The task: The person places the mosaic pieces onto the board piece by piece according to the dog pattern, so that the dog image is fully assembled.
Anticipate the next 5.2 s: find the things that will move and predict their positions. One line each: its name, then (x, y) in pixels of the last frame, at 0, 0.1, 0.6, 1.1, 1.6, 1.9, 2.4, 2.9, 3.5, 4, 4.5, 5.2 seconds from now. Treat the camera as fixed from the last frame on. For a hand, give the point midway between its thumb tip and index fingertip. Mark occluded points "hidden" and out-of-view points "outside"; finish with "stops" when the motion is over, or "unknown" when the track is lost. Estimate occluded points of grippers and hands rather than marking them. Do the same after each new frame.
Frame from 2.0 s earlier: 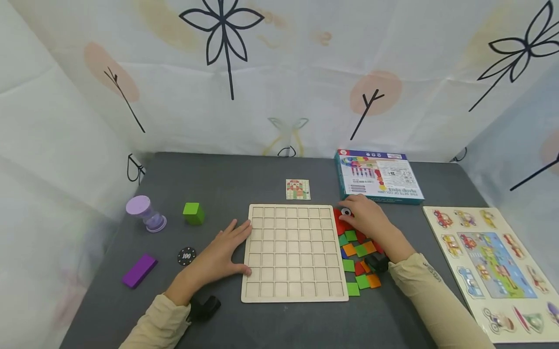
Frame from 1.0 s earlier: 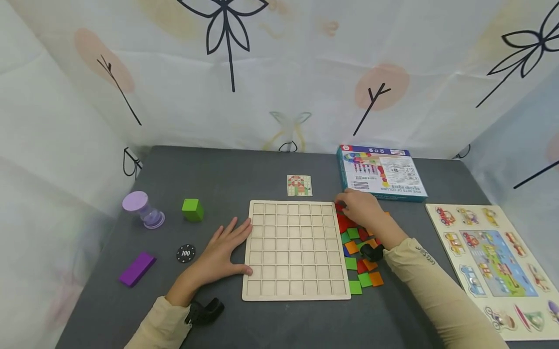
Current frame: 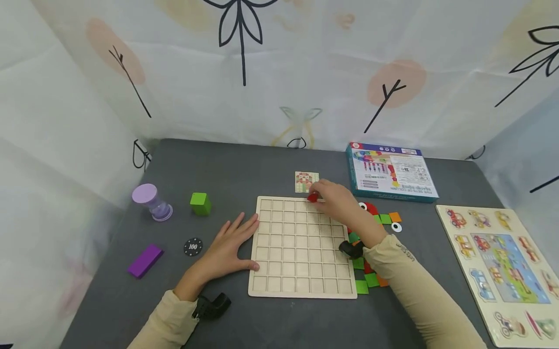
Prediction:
red quarter-circle tile: (313, 197) (298, 198) (278, 204) stops
orange square tile: (395, 217) (395, 217) (395, 217) (395, 217) (395, 217) (395, 217) (394, 214) (332, 205) (289, 203) stops
right hand: (307, 201) (292, 202) (273, 207) (275, 207) (350, 202) (384, 213) (389, 217) (327, 207) (286, 205) (286, 206) (281, 206) (357, 215)

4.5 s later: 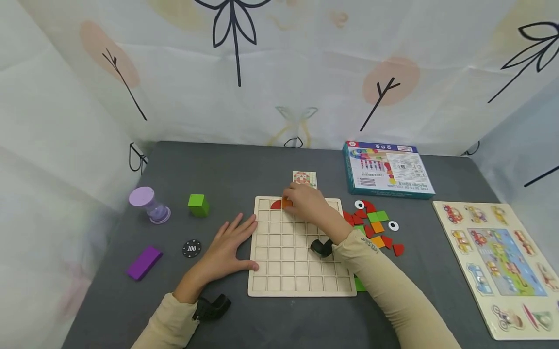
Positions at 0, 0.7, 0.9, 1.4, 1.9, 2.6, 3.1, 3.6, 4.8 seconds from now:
red quarter-circle tile: (348, 216) (348, 216) (348, 216) (348, 216) (347, 213) (332, 203) (299, 204) stops
right hand: (279, 206) (354, 213) (360, 216) (356, 217) (342, 216) (323, 206) (291, 206) (297, 204) (359, 214)

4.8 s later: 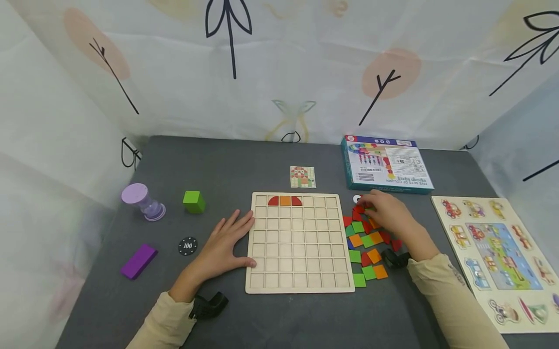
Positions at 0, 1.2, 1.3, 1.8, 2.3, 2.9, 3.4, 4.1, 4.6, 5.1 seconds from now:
red quarter-circle tile: (359, 209) (358, 207) (358, 206) (331, 201) (265, 208) (260, 212) stops
green square tile: (372, 213) (372, 213) (372, 213) (372, 213) (372, 213) (372, 213) (371, 212) (371, 211) (321, 207) (264, 221)
right hand: (357, 210) (354, 208) (354, 208) (324, 204) (260, 210) (254, 215) (337, 206) (364, 214) (313, 212) (257, 223)

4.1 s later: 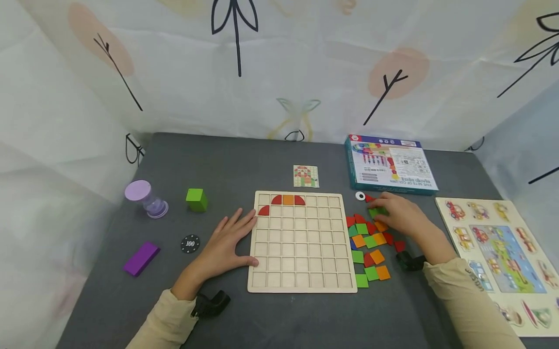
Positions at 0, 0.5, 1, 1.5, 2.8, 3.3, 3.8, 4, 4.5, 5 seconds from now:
green square tile: (375, 211) (325, 207) (268, 220) (262, 222) stops
red quarter-circle tile: (350, 221) (350, 221) (350, 221) (350, 221) (351, 219) (352, 216) (280, 228) (265, 233) (259, 235) (257, 235)
right hand: (367, 215) (317, 211) (260, 222) (254, 224) (343, 222) (344, 219) (277, 230) (261, 234) (253, 233) (251, 235)

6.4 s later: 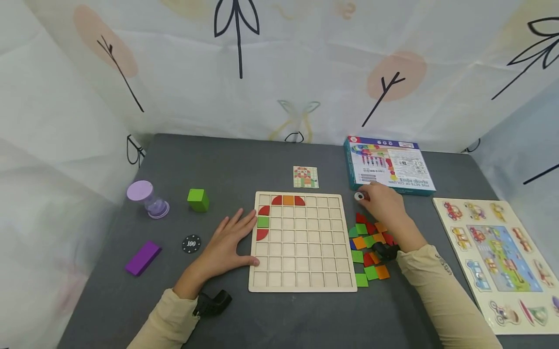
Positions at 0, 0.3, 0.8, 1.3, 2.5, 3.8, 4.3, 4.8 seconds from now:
round white eye tile: (359, 196) (359, 198) (313, 202) (277, 210) stops
red triangle tile: (367, 199) (367, 199) (367, 199) (367, 199) (368, 198) (289, 210) stops
right hand: (353, 198) (354, 200) (307, 205) (272, 211) (365, 202) (284, 213) (289, 211) (382, 218)

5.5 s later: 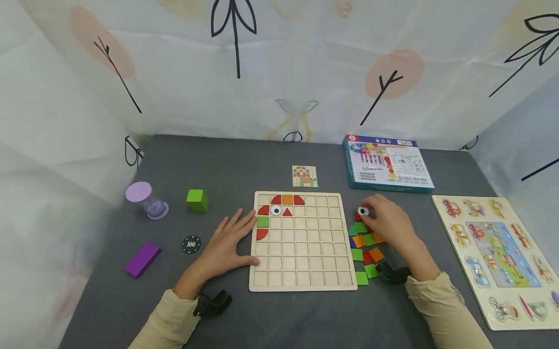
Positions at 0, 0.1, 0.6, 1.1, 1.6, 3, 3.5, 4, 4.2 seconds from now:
round white eye tile: (363, 211) (344, 209) (299, 210) (300, 212) (300, 212) hidden hidden hidden hidden
red quarter-circle tile: (373, 203) (373, 203) (373, 203) (373, 203) (372, 203) (300, 219) (275, 218) stops
right hand: (357, 213) (338, 212) (293, 213) (297, 212) (362, 206) (292, 221) (267, 221) (272, 221) (274, 223)

